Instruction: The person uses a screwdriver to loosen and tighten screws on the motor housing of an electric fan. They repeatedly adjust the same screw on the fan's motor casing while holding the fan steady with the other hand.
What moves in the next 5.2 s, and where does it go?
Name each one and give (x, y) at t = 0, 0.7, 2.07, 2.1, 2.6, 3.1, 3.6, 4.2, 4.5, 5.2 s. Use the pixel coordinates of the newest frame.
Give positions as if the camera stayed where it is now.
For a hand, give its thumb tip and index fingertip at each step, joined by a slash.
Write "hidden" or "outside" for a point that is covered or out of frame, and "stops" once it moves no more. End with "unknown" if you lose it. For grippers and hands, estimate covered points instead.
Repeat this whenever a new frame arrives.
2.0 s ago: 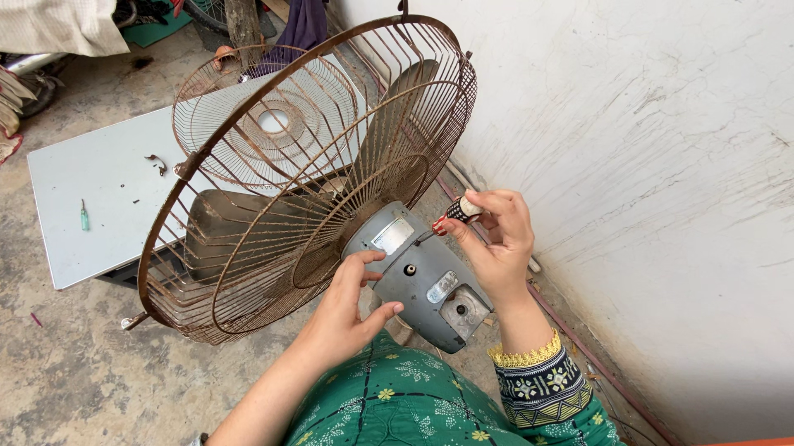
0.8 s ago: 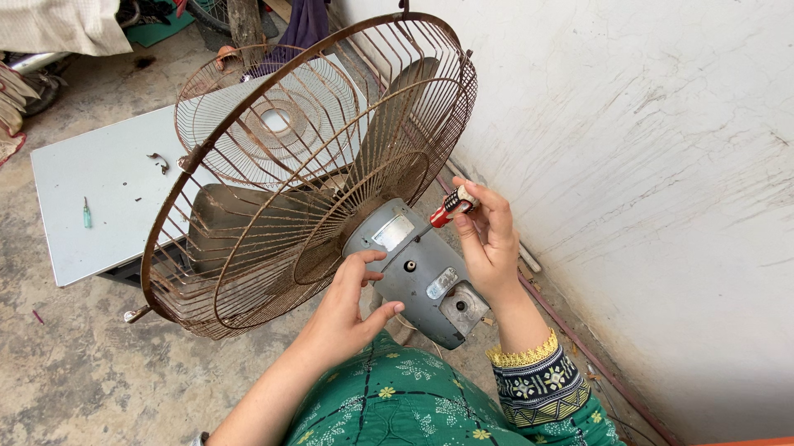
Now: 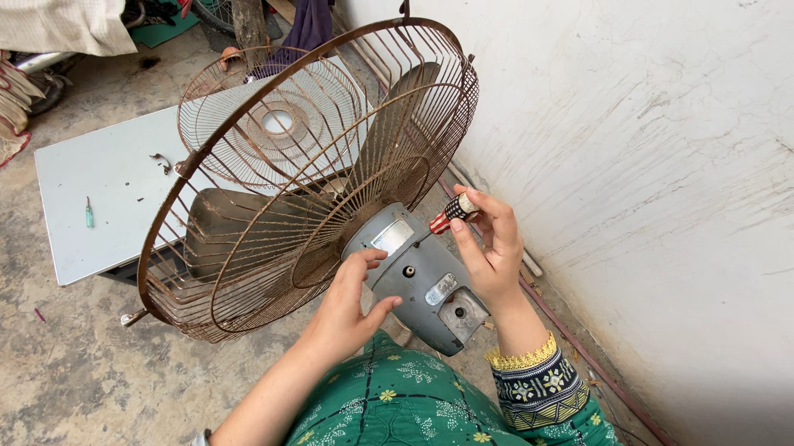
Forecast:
screwdriver with red, white and black stars-and-stripes handle: (450, 214) (467, 218) (462, 206) (463, 207) (468, 206) (481, 213) (504, 210) (486, 207) (477, 213) (208, 409)
small dark screw: (416, 244) (418, 246) (419, 240) (419, 240) (416, 239) (413, 237) (410, 236) (381, 251) (366, 264) (150, 389)
left hand: (398, 300)/(381, 254) (413, 259)/(404, 226) (424, 277)/(378, 239) (425, 278)/(378, 239) (426, 257)/(411, 219) (420, 244)/(414, 211) (407, 238)/(385, 205) (374, 255)/(355, 229) (358, 267)/(330, 241) (154, 395)/(98, 385)
right hand: (454, 224)/(468, 195) (466, 231)/(490, 200) (454, 220)/(480, 181) (453, 220)/(481, 182) (471, 215)/(490, 181) (487, 222)/(515, 193) (512, 217)/(548, 192) (497, 212)/(530, 180) (487, 218)/(526, 181) (233, 416)/(239, 399)

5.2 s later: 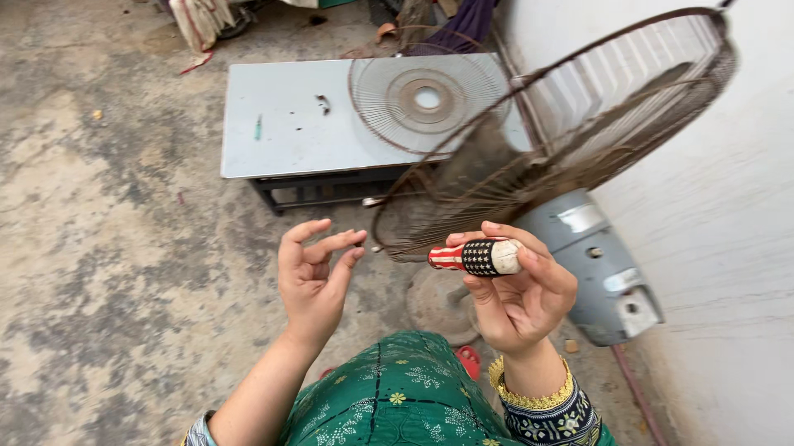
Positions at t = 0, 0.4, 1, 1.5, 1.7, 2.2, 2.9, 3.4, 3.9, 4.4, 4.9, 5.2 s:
screwdriver with red, white and black stars-and-stripes handle: (466, 258) (350, 202) (330, 42) outside outside (389, 6) (389, 53) (395, 74) (391, 32) outside outside (356, 11)
small dark screw: (360, 244) (255, 252) (264, 160) (291, 88) (313, 68) (331, 80) hidden hidden (335, 132) stops
left hand: (354, 252)/(326, 224) (254, 261)/(216, 239) (262, 169)/(237, 147) (289, 97)/(271, 75) (311, 77)/(299, 58) (331, 88)/(325, 73) (342, 149)/(348, 139) (344, 167)/(351, 160) (341, 108)/(341, 94) outside outside (302, 32)/outside
right hand: (469, 277)/(524, 250) (351, 219)/(396, 202) (336, 42)/(369, 24) outside (387, 2)/outside (388, 12)/outside (388, 59)/(408, 46) (393, 80)/(411, 68) (388, 41)/(409, 26) outside outside (351, 27)/(389, 12)

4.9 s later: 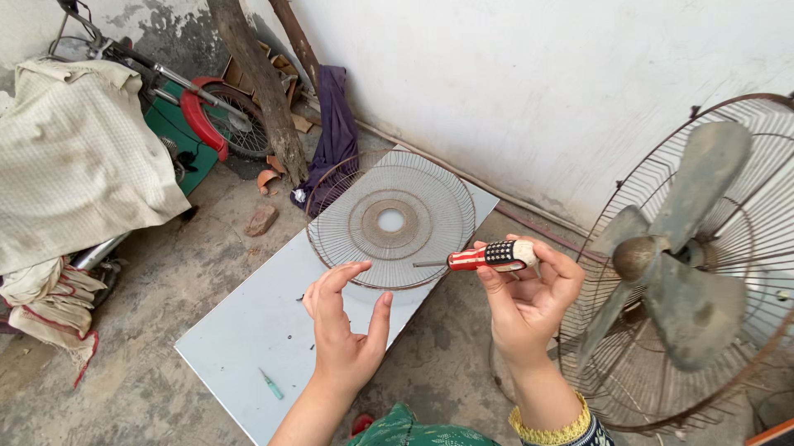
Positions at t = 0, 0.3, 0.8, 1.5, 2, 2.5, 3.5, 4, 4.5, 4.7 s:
screwdriver with red, white and black stars-and-stripes handle: (483, 258) (524, 300) (641, 404) outside outside outside outside outside (793, 250) (781, 246)
left hand: (387, 297)/(359, 265) (440, 335)/(409, 302) (517, 422)/(486, 399) outside outside outside outside outside/(790, 299) (765, 320)/(756, 297) (752, 319)/(749, 294)
right hand: (484, 270)/(541, 250) (525, 316)/(586, 294) (634, 420)/(739, 407) outside outside outside outside outside (791, 257)/outside (779, 255)/outside

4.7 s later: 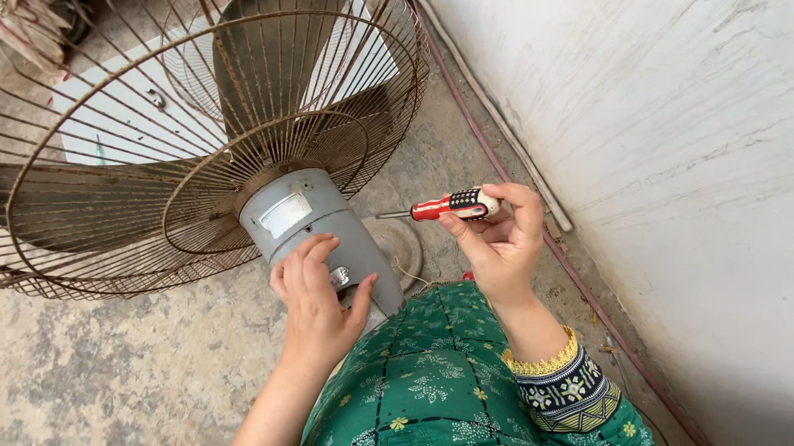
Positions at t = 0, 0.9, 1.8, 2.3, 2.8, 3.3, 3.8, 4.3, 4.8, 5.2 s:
screwdriver with red, white and black stars-and-stripes handle: (447, 207) (436, 199) (440, 220) (440, 220) (441, 221) (442, 223) (441, 224) (438, 222) (438, 229) (440, 232)
left hand: (370, 281)/(331, 241) (388, 266)/(332, 225) (390, 280)/(344, 232) (392, 276)/(348, 228) (393, 274)/(350, 226) (391, 275)/(349, 225) (390, 276)/(349, 225) (390, 273)/(346, 226) stops
right hand: (447, 220)/(483, 190) (442, 208)/(434, 173) (451, 229)/(446, 194) (452, 226)/(451, 192) (453, 227)/(453, 192) (453, 229)/(456, 193) (453, 231)/(456, 196) (449, 227)/(446, 193) (447, 237)/(439, 211) (448, 229)/(445, 212)

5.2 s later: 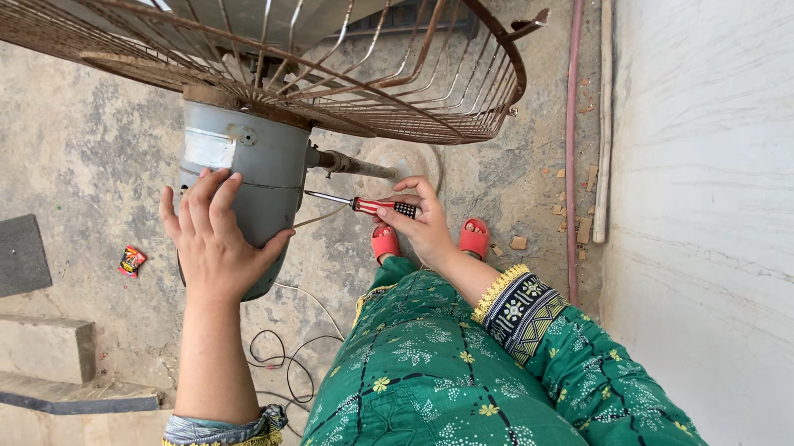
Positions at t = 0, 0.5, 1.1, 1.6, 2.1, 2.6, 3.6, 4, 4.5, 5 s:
screwdriver with red, white and black stars-and-stripes handle: (377, 208) (374, 206) (374, 206) (374, 209) (367, 208) (365, 219) (364, 213) (367, 210) (363, 214) (372, 215)
left hand: (287, 229)/(235, 178) (288, 229)/(237, 179) (288, 230)/(240, 178) (289, 230)/(242, 180) (285, 232)/(234, 183) (284, 236)/(230, 186) (284, 243)/(224, 198) (277, 249)/(210, 201) (274, 245)/(207, 199) (274, 249)/(192, 203)
right hand: (384, 210)/(395, 189) (385, 204)/(396, 185) (387, 203)/(396, 184) (382, 215)/(395, 189) (379, 210)/(386, 182) (371, 235)/(380, 198) (372, 227)/(388, 192) (374, 226)/(390, 191) (372, 229)/(375, 202) (374, 231)/(387, 199)

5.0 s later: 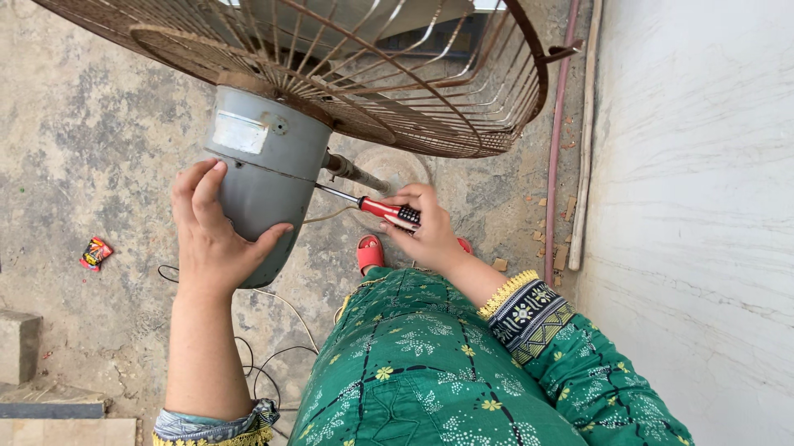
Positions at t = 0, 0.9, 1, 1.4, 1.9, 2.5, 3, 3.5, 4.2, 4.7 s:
screwdriver with red, white and black stars-and-stripes handle: (383, 209) (379, 195) (378, 195) (371, 208) (370, 214) (364, 211) (367, 206) (353, 209) (369, 205) (366, 205)
left hand: (285, 228)/(219, 166) (235, 230)/(144, 176) (242, 227)/(170, 173) (262, 218)/(228, 161) (268, 206)/(234, 159) (270, 207)/(227, 157) (267, 204)/(230, 157) (265, 203)/(223, 156) (262, 201)/(216, 154) (262, 201)/(217, 152)
right hand: (383, 225)/(400, 195) (388, 192)/(404, 171) (386, 192)/(402, 173) (383, 203)/(394, 192) (382, 212)/(396, 200) (362, 224)/(387, 194) (379, 214)/(405, 179) (357, 228)/(371, 184) (376, 212)/(406, 180) (373, 210)/(400, 179)

